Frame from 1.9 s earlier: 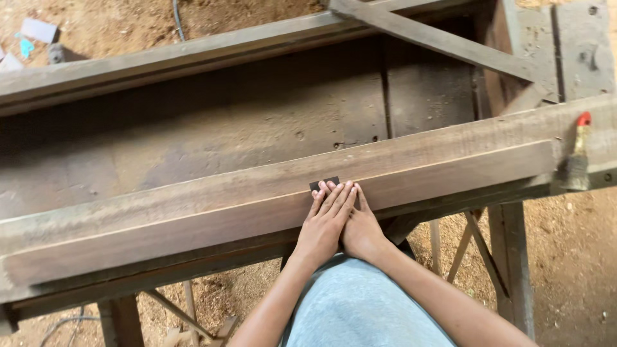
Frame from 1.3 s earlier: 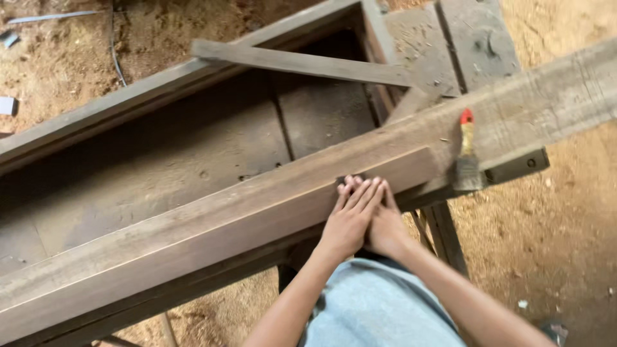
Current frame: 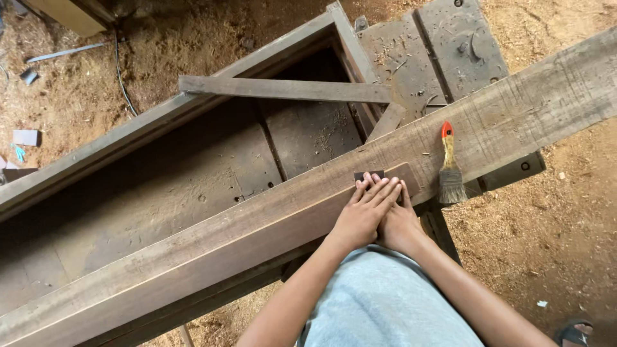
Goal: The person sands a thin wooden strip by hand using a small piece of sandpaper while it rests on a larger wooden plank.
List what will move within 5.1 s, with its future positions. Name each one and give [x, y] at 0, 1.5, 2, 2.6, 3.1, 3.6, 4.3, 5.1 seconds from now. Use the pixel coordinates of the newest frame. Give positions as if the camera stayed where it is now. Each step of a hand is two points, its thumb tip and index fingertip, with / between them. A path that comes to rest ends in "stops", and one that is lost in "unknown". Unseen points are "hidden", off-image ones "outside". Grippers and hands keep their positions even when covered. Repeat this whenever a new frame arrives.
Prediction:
small dark sandpaper piece: [369, 178] [369, 179] [362, 193] [359, 197] [362, 190] [360, 191] [389, 179] [408, 186]
left hand: [368, 219]/[399, 184] [361, 213]/[351, 179] [347, 202]/[349, 178] [357, 209]/[347, 187] [356, 210]/[348, 185] [352, 218]/[352, 209] [380, 196]/[381, 194] [395, 196]/[396, 195]
right hand: [370, 224]/[363, 182] [364, 229]/[360, 181] [365, 217]/[365, 175] [368, 217]/[361, 181] [364, 227]/[359, 192] [367, 216]/[360, 194] [395, 203]/[392, 196] [405, 200]/[403, 180]

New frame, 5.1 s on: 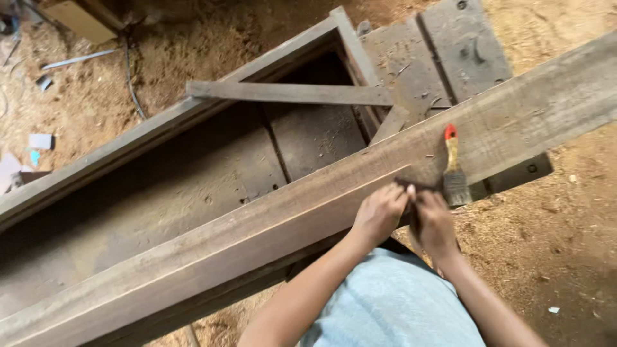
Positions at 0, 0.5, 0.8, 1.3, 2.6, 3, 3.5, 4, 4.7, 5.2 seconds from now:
small dark sandpaper piece: [415, 186] [352, 198] [384, 182] [355, 188] [292, 213] [309, 204] [319, 219] [274, 239] [271, 242] [251, 256]
thin wooden strip: [193, 275] [193, 275] [193, 275] [193, 275] [214, 268] [216, 267] [224, 263] [235, 249] stops
left hand: [402, 196]/[403, 195] [346, 219]/[349, 213] [375, 205]/[377, 192] [351, 204]/[350, 199] [275, 242]/[274, 225] [268, 237]/[268, 223] [269, 235]/[270, 222] [259, 265]/[266, 253] [264, 264]/[267, 253] [249, 274]/[250, 268]
right hand: [411, 199]/[409, 180] [365, 218]/[355, 209] [394, 207]/[388, 204] [366, 212]/[357, 201] [288, 215]/[288, 206] [302, 213]/[304, 216] [304, 235]/[307, 228] [279, 259]/[270, 250] [279, 258]/[267, 249] [262, 268]/[250, 247]

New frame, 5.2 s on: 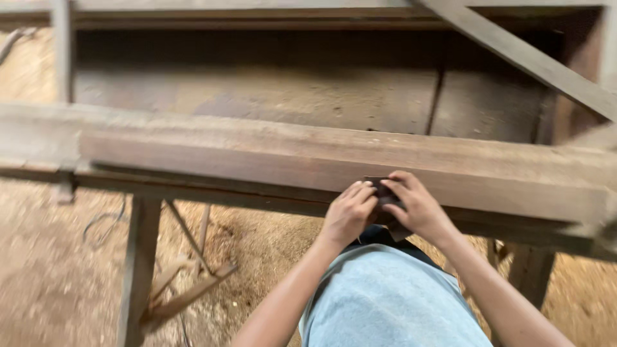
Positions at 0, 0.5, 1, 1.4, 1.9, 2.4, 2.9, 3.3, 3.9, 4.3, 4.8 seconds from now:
small dark sandpaper piece: [381, 189] [368, 181] [244, 156] [259, 160] [209, 154] [110, 142] [95, 149] [86, 140] [98, 156] [66, 156] [79, 144]
left hand: [369, 204]/[374, 198] [359, 199]/[366, 178] [248, 193]/[236, 160] [258, 195]/[254, 161] [212, 190]/[205, 157] [113, 174]/[103, 145] [102, 180]/[88, 148] [98, 179]/[79, 148] [106, 174]/[84, 144] [67, 152]/[62, 135] [71, 153]/[84, 142]
right hand: [385, 205]/[384, 180] [376, 199]/[371, 172] [247, 180]/[238, 159] [270, 188]/[265, 166] [224, 184]/[213, 158] [119, 167]/[110, 144] [108, 171]/[98, 146] [96, 170]/[83, 146] [112, 173]/[100, 142] [145, 171]/[133, 134] [136, 171]/[122, 133]

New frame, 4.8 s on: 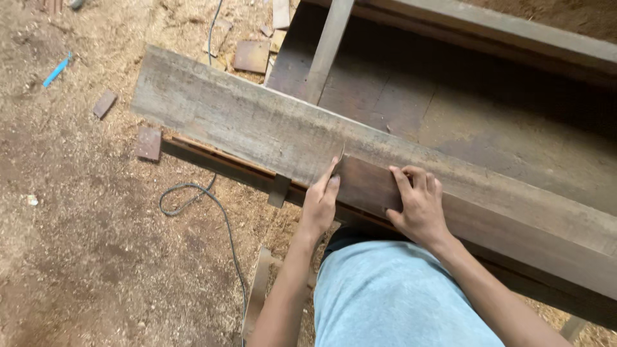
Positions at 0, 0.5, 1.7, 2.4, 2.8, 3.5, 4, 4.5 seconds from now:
small dark sandpaper piece: [338, 166] [339, 172] [333, 172] [342, 171] [349, 165] [364, 194] [363, 188] [395, 191]
thin wooden strip: [540, 243] [543, 239] [574, 263] [571, 259] [562, 239] [562, 259] [582, 273] [582, 273]
left hand: [337, 178]/[335, 161] [335, 184]/[338, 164] [327, 170]/[332, 163] [343, 183]/[343, 174] [345, 183]/[346, 167] [360, 216]/[362, 190] [369, 223]/[370, 192] [378, 201]/[383, 193]
right hand: [388, 211]/[395, 168] [402, 211]/[410, 161] [417, 249]/[418, 198] [417, 243]/[421, 192] [414, 219]/[423, 171] [367, 216]/[373, 167] [370, 230]/[382, 189] [381, 223]/[394, 187]

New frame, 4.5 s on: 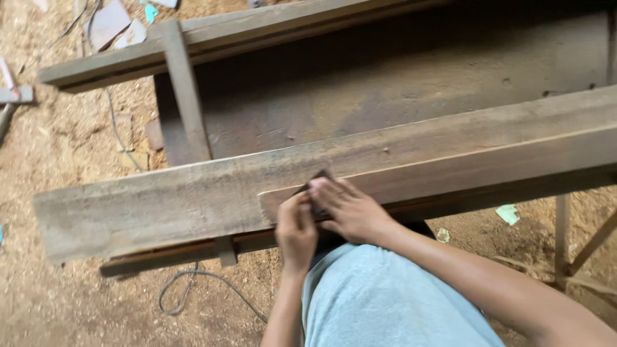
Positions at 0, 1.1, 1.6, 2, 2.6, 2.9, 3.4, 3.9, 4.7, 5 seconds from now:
small dark sandpaper piece: [316, 188] [400, 175] [362, 169] [408, 156] [419, 168] [393, 171] [408, 168] [409, 172] [364, 168] [354, 171]
thin wooden strip: [496, 167] [493, 162] [503, 154] [500, 148] [502, 151] [501, 150] [496, 147] stops
left hand: [308, 206]/[307, 196] [330, 206]/[313, 168] [330, 190]/[318, 170] [333, 191]/[313, 169] [333, 202]/[318, 174] [332, 200]/[317, 174] [333, 200]/[317, 173] [332, 201]/[320, 175] [331, 191]/[319, 167] [307, 199]/[294, 165]
right hand: [320, 224]/[313, 185] [369, 204]/[388, 164] [337, 197]/[353, 156] [370, 175]/[395, 137] [385, 194]/[407, 152] [372, 193]/[388, 156] [380, 188]/[395, 165] [386, 189]/[398, 163] [346, 203]/[366, 159] [339, 209]/[356, 165]

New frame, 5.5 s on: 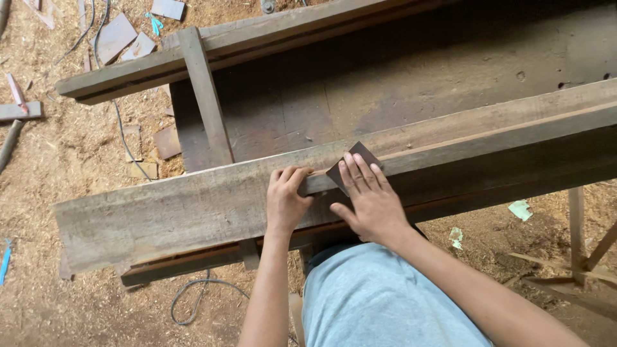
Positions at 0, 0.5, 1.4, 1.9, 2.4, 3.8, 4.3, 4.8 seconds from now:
small dark sandpaper piece: [353, 167] [335, 174] [365, 168] [399, 162] [304, 180] [418, 157] [450, 151] [500, 139]
thin wooden strip: [496, 141] [493, 143] [527, 131] [493, 141] [462, 146] [555, 123] [550, 126] [575, 119]
left hand: [308, 197]/[310, 170] [310, 198]/[309, 171] [338, 162]/[336, 152] [329, 154]/[331, 154] [282, 168]/[286, 164] [408, 137]/[403, 131] [408, 136]/[400, 138] [492, 141]/[472, 128]
right hand: [326, 207]/[337, 162] [323, 200]/[325, 161] [357, 192]/[356, 148] [391, 185]/[389, 135] [297, 194]/[282, 149] [415, 182]/[408, 127] [445, 173]/[434, 124] [493, 161]/[478, 117]

